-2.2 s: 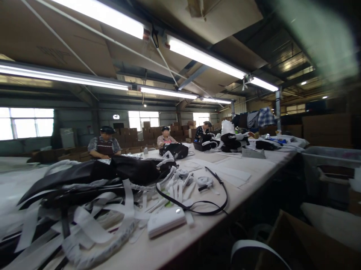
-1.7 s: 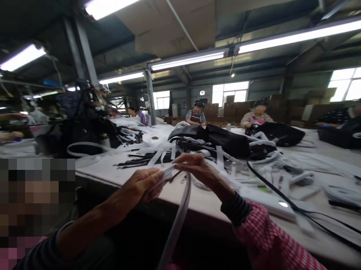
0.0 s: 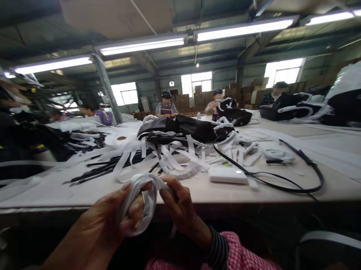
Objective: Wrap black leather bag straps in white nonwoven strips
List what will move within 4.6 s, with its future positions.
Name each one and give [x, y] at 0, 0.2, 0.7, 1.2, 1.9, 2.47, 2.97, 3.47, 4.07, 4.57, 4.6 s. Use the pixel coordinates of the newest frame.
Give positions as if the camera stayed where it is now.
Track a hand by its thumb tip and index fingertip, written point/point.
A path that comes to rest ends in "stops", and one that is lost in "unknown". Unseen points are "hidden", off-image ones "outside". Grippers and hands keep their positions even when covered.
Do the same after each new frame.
black strap wrapped in white fabric: [139, 201] [140, 183] [171, 181] [181, 185] [173, 191] [166, 187] [168, 186] [157, 179] [161, 179] [159, 183] [160, 182]
white serrated plastic tie: hidden hidden hidden hidden hidden hidden hidden hidden [189, 156] [181, 184] [181, 184]
left hand: [129, 185]/[145, 186] [126, 169]/[144, 168] [175, 192]/[177, 194] [185, 200]/[181, 194] [168, 193]/[180, 193] [162, 198]/[169, 193] [168, 196]/[168, 197] [151, 176]/[153, 179] [153, 180]/[156, 172] [154, 181]/[159, 175] [155, 181]/[160, 176]
right hand: [162, 190]/[157, 185] [158, 199]/[152, 205] [170, 208]/[166, 215] [197, 186]/[198, 188] [183, 195]/[179, 191] [176, 194]/[176, 193] [188, 172]/[185, 171] [217, 150]/[218, 154] [182, 159]/[186, 161] [168, 177]/[172, 180] [167, 177]/[171, 180]

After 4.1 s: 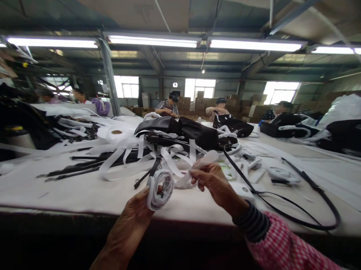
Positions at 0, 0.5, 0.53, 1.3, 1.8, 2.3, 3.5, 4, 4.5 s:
black strap wrapped in white fabric: [160, 188] [160, 194] [161, 195] [161, 189] [165, 193] [166, 191] [162, 196] stops
white serrated plastic tie: [198, 167] [187, 199] [187, 200] [176, 220] [181, 221] [169, 206] [164, 192] [163, 192] hidden
left hand: [151, 189]/[155, 179] [155, 192]/[160, 185] [157, 192]/[162, 186] [155, 186]/[160, 183] [165, 196]/[163, 199] [168, 198]/[166, 200] [165, 197]/[162, 189] [160, 184]/[159, 191] [160, 184]/[160, 191]
right hand: [191, 169]/[193, 172] [171, 189]/[174, 192] [171, 189]/[174, 193] [175, 201]/[181, 214] [171, 204]/[173, 211] [171, 202]/[175, 202] [167, 189]/[169, 193] [166, 195]/[167, 198] [164, 195]/[169, 199]

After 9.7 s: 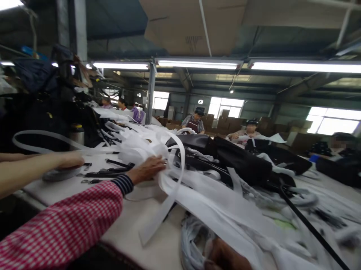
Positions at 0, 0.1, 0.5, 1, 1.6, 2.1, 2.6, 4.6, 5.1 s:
black strap wrapped in white fabric: hidden hidden [190, 250] [183, 243] [203, 254] [209, 257] [209, 253] [205, 253] [211, 254]
white serrated plastic tie: hidden hidden hidden hidden [209, 244] [210, 245] [213, 263] [209, 257] [209, 269]
bundle of white nonwoven strips: [180, 184] [162, 171] [157, 173] [156, 177] stops
left hand: [158, 169]/[162, 172] [148, 160]/[151, 163] [140, 156]/[154, 157] [195, 258]/[189, 228] [206, 268]/[206, 261] [209, 268]/outside outside outside/[200, 256] outside/[208, 268]

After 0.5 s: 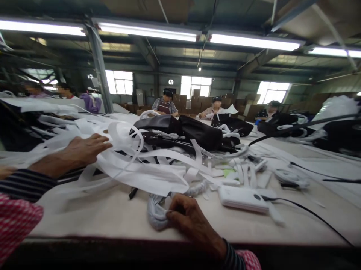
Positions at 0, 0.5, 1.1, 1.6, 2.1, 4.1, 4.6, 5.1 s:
black strap wrapped in white fabric: [159, 211] [157, 210] [170, 210] [174, 211] [174, 208] [170, 209] [177, 208] [173, 215]
white serrated plastic tie: hidden hidden [171, 202] [171, 202] [174, 213] [172, 210] [173, 218] [177, 224]
left hand: [92, 149]/[113, 147] [165, 215]/[160, 198] [169, 218]/[169, 214] [171, 217]/[173, 218] [174, 221]/[176, 218] [168, 220]/[164, 212] [169, 220]/[172, 217] [165, 234]/[172, 218]

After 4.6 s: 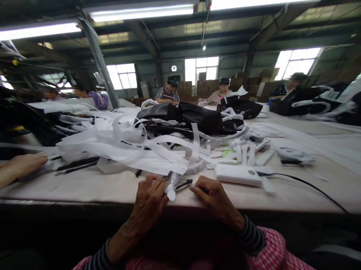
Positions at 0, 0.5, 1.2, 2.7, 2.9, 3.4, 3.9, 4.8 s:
black strap wrapped in white fabric: [175, 184] [172, 189] [171, 184] [190, 186] [191, 184] [183, 186] [177, 184] [187, 185]
white serrated plastic tie: [171, 191] [172, 194] [166, 204] [197, 196] [198, 195] [181, 192] [173, 189] [185, 191]
small white foam sleeve: hidden hidden hidden [266, 134] [216, 151] [178, 177] [177, 176] [182, 172]
left hand: [166, 192]/[169, 190] [161, 201]/[166, 189] [168, 198]/[174, 196] [170, 157]/[173, 154] [190, 193]/[188, 191] [176, 186]/[179, 183] [174, 181]/[180, 177] [178, 185]/[180, 180]
right hand: [192, 188]/[198, 196] [191, 187]/[197, 197] [196, 188]/[201, 195] [268, 137]/[261, 137] [227, 158]/[224, 161] [188, 182]/[180, 178] [182, 181]/[180, 178] [185, 178]/[182, 176]

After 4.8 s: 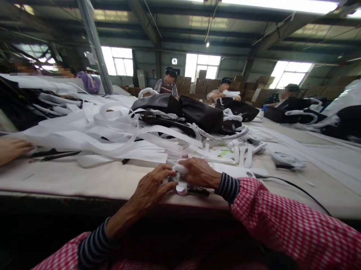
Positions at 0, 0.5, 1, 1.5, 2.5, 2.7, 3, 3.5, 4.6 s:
black strap wrapped in white fabric: [183, 182] [181, 182] [183, 181] [183, 182] [190, 184] [191, 185] [191, 186] [190, 188] [189, 184]
small white foam sleeve: [179, 168] [175, 166] [179, 168] [182, 168] [183, 169] [184, 168] [184, 170] hidden [187, 168]
left hand: [175, 182]/[178, 177] [177, 183]/[179, 182] [179, 181]/[181, 178] [180, 181]/[178, 179] [181, 188]/[185, 182] [181, 188]/[185, 181] [183, 183]/[187, 182] [183, 183]/[187, 180] [181, 177]/[182, 180]
right hand: [183, 175]/[180, 172] [182, 175]/[182, 172] [185, 176]/[181, 172] [186, 177]/[178, 173] [190, 168]/[190, 167] [192, 170]/[193, 172] [190, 171]/[193, 173] [184, 171]/[184, 172] [195, 175]/[182, 166]

